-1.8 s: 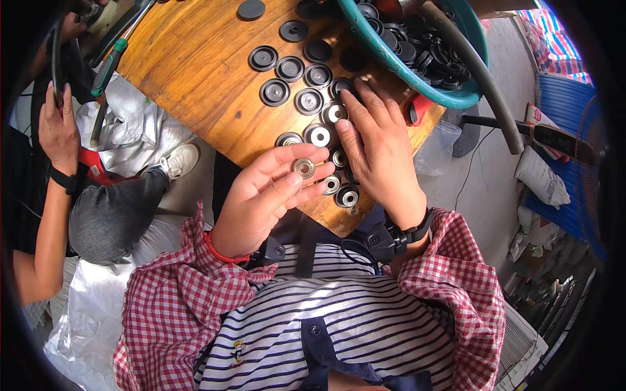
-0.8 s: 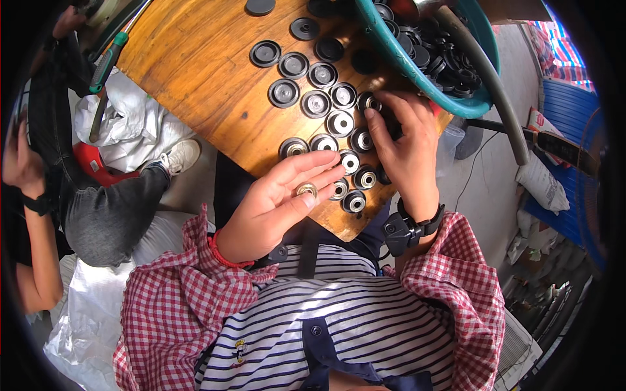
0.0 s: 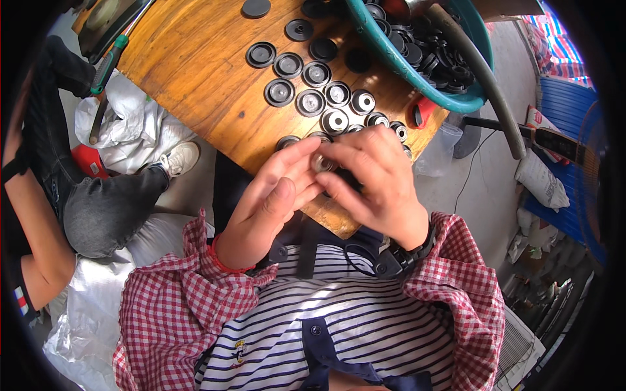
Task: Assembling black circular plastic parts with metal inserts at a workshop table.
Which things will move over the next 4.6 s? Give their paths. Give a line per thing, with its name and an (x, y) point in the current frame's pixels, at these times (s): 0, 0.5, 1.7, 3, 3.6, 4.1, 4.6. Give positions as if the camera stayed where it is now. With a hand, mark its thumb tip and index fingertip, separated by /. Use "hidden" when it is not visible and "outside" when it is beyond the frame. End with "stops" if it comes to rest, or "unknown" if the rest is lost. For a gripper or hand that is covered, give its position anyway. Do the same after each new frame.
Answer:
round metal insert: (322, 162) (354, 102) (318, 155) stops
handful of metal inserts: hidden hidden hidden hidden hidden (424, 268) (249, 234)
left hand: (275, 168)/(314, 139) (286, 184)/(297, 152) (292, 170)/(281, 123) (295, 236)/(292, 206) (296, 235)/(291, 213) (276, 243)/(324, 239) (234, 212)/(261, 208)
right hand: (325, 179)/(328, 152) (356, 116)/(364, 98) (328, 144)/(328, 142) (360, 101)/(356, 99) (372, 146)/(366, 139) (428, 260)/(430, 237) (265, 228)/(263, 181)

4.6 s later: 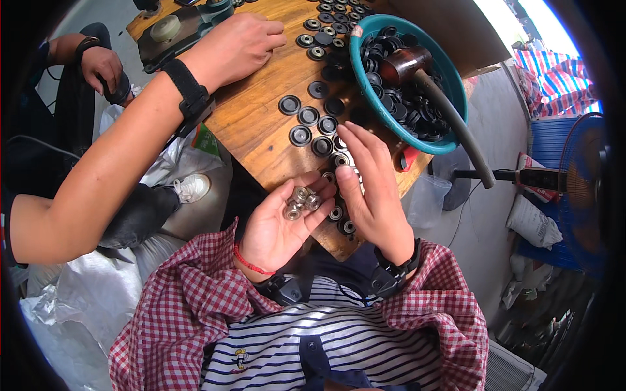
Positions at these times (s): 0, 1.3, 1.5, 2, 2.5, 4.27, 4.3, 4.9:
handful of metal inserts: (301, 201) (296, 198) (297, 198) (276, 178) (284, 186) (290, 197) (289, 197) (285, 198)
round metal insert: hidden (320, 188) (320, 190) (317, 160) (319, 168) hidden hidden (318, 174)
round metal insert: hidden hidden hidden (282, 178) (290, 184) (320, 147) stops
round metal insert: hidden hidden hidden hidden hidden (295, 180) (295, 180) (352, 133)
left hand: (288, 182)/(316, 174) (279, 186)/(307, 173) (278, 188)/(306, 174) (271, 180)/(286, 161) (278, 186)/(293, 167) (277, 188)/(297, 165) stops
right hand: (337, 173)/(343, 131) (320, 202)/(321, 178) (325, 203)/(324, 177) (323, 171)/(321, 152) (323, 180)/(323, 159) (311, 190)/(308, 169) (308, 193)/(304, 171) (354, 139)/(362, 133)

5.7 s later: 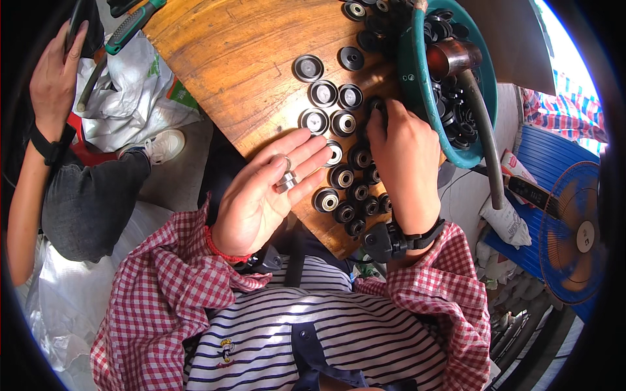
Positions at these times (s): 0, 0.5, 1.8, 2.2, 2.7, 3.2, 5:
round metal insert: hidden hidden hidden hidden (288, 174) (320, 116) (318, 112)
round metal insert: hidden hidden hidden hidden hidden (280, 184) (324, 82)
right hand: (379, 113)/(387, 121) (382, 144)/(382, 106) (366, 111)/(368, 90) (356, 112)/(357, 91) (292, 192)/(291, 165) (321, 133)/(327, 108) (332, 93)/(338, 77)

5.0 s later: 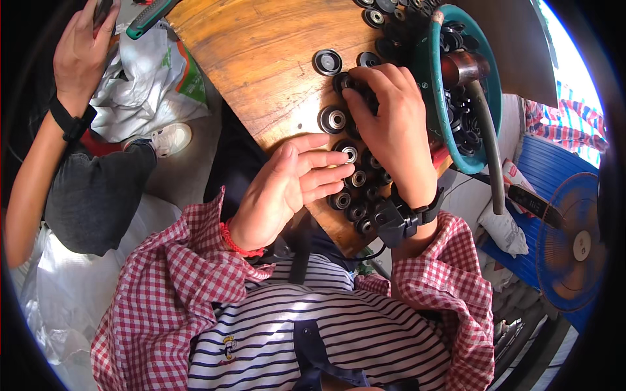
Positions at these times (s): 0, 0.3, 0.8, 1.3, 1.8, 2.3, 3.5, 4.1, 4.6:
round metal insert: (346, 83) (344, 82) (368, 97) stops
left hand: (281, 141)/(330, 140) (284, 137)/(326, 135) (390, 130)/(389, 87) (408, 159)/(397, 105) (380, 178)/(366, 137) (358, 116)/(357, 86) (364, 64)/(353, 42) (352, 63)/(342, 44) (364, 70)/(351, 51)
right hand: (354, 94)/(360, 79) (351, 93)/(357, 80) (415, 200)/(412, 193) (389, 255)/(383, 251) (385, 255)/(381, 251) (360, 169)/(355, 167) (415, 249)/(417, 241) (423, 252)/(422, 244) unknown

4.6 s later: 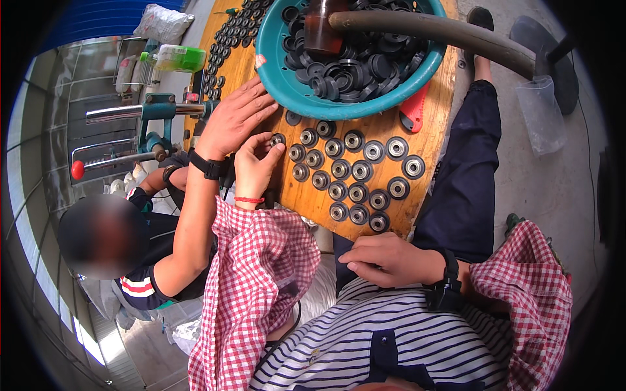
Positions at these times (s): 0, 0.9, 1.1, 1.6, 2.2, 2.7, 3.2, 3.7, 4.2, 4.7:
mallet with amber head: (401, 23) (401, 23) (401, 23) (401, 23) (401, 23) (378, 12) (462, 231) (475, 251) (453, 239) (495, 223)
round metal insert: (278, 140) (281, 139) (281, 138) (284, 135) (288, 132) (291, 142) stops
black wheel with metal insert: (379, 222) (379, 222) (379, 222) (379, 222) (379, 222) (379, 222) (379, 222) (379, 222) (363, 230) (347, 238)
black wheel with metal insert: (338, 211) (338, 211) (338, 211) (338, 211) (338, 211) (345, 219) (350, 217) (354, 216) stops
left hand: (280, 145)/(272, 137) (276, 137)/(274, 138) (277, 134)/(275, 136) (283, 133)/(279, 135) (299, 147)/(280, 127) (379, 236)/(363, 217) (383, 251)/(371, 226) (385, 253)/(355, 228) (385, 253)/(352, 231) (357, 240)/(343, 229)

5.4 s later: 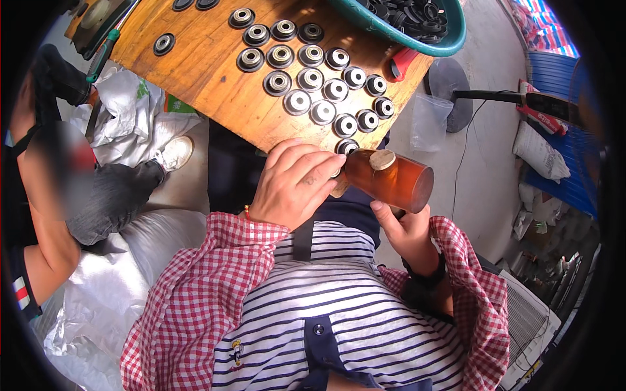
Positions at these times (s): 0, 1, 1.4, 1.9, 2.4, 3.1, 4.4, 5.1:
mallet with amber head: (389, 182) (367, 187) (434, 173) (410, 191) (381, 183) (424, 178) (386, 153) (417, 199)
black wheel with metal insert: (347, 149) hidden hidden (326, 181) (308, 168) hidden outside outside
black wheel with metal insert: (344, 125) (344, 125) (342, 144) (350, 172) (348, 170) (346, 167) hidden hidden
left hand: (330, 186)/(340, 160) (337, 198)/(334, 140) (341, 191)/(347, 144) (331, 196)/(333, 152) (328, 184)/(295, 138) (336, 180)/(348, 151) (322, 114)/(303, 57) (335, 201)/(326, 142)
right hand: (374, 204)/(379, 193) (365, 215)/(371, 191) (406, 199)/(410, 182) (392, 215)/(396, 197) (381, 205)/(389, 191) (413, 199)/(413, 191) (382, 180)/(384, 170) (396, 224)/(398, 199)

